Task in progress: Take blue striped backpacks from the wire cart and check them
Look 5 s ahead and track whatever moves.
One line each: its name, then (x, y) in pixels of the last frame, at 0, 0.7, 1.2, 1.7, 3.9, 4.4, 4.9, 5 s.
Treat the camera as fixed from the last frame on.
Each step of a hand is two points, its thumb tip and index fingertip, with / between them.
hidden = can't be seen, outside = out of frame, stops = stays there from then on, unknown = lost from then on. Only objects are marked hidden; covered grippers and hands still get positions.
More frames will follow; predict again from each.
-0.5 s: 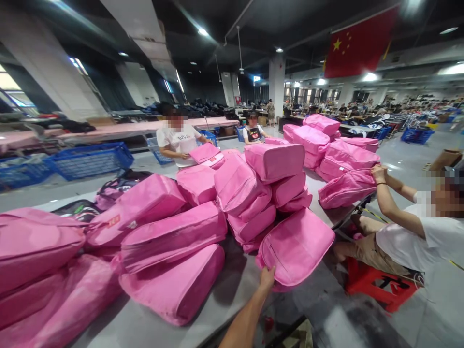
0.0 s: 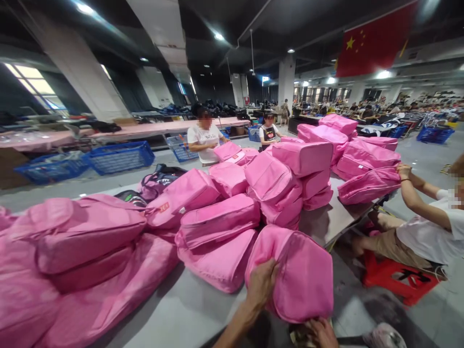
plain pink backpack: (291, 274) (282, 267) (283, 266) (281, 270) (279, 286) (293, 304) (313, 344) outside
left hand: (276, 269)/(278, 277) (284, 288)/(293, 283) (265, 311)/(256, 298) (264, 315)/(256, 303) unknown

